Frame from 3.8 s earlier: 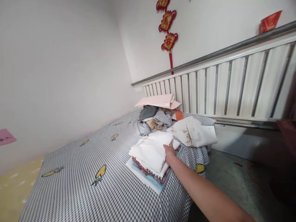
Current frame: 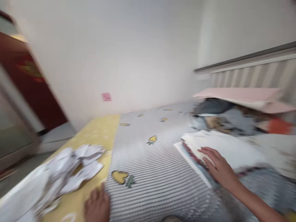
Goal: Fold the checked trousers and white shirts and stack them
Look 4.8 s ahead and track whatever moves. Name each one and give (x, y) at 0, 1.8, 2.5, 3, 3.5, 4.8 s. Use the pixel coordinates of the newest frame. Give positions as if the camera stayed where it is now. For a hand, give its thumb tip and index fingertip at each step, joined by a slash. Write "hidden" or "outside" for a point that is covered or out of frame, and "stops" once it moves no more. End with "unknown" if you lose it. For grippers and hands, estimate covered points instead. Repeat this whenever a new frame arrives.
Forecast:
white long-sleeved shirt: (78, 165) (66, 177) (88, 181) (119, 185) (125, 179) (122, 187)

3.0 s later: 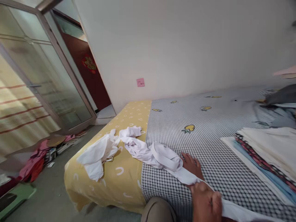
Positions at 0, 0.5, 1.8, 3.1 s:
white long-sleeved shirt: (160, 157) (166, 154) (162, 159) (161, 161)
left hand: (217, 192)/(220, 209) (165, 164)/(162, 154) (167, 181)/(154, 170) (174, 186)/(167, 178)
right hand: (181, 164)/(177, 156) (178, 161)/(177, 154) (181, 161)/(178, 155) (177, 169)/(173, 161)

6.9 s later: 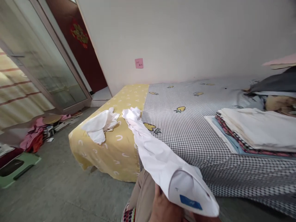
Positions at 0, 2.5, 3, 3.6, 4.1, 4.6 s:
white long-sleeved shirt: hidden hidden (170, 134) (172, 137) (175, 141) (174, 134)

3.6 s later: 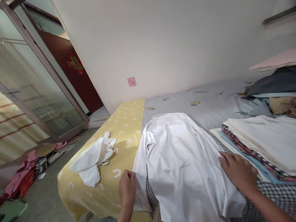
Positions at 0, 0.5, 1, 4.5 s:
white long-sleeved shirt: (180, 163) (186, 169) (181, 161) (174, 162)
left hand: (134, 172)/(133, 176) (139, 177)/(134, 179) (112, 135)/(109, 135) (136, 197)/(134, 190)
right hand: (221, 158)/(220, 154) (223, 158)/(221, 154) (222, 157)/(221, 153) (229, 176)/(220, 171)

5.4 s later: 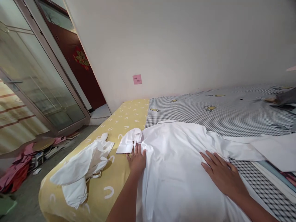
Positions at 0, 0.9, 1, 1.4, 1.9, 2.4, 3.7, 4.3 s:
white long-sleeved shirt: (178, 170) (172, 164) (172, 164) (171, 168) (175, 169) stops
left hand: (143, 150)/(139, 145) (125, 137)/(124, 143) (125, 137)/(125, 142) (124, 152)/(120, 146) (150, 152)/(148, 146) (146, 138)/(142, 134) (145, 180)/(141, 167) (146, 181)/(143, 169)
right hand: (203, 164)/(201, 154) (204, 164)/(200, 154) (204, 164)/(200, 154) (203, 163)/(200, 153) (204, 163)/(201, 154) (203, 161)/(200, 152) (223, 185)/(214, 170) (223, 190)/(216, 174)

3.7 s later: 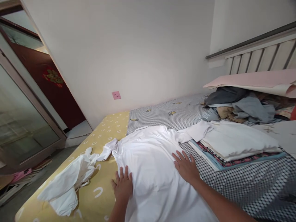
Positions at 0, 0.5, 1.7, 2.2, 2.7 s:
white long-sleeved shirt: (153, 170) (153, 170) (149, 154) (150, 151) (152, 156)
left hand: (129, 174)/(126, 167) (130, 177)/(127, 168) (98, 147)/(96, 152) (56, 127)/(52, 131) (135, 102)/(134, 102)

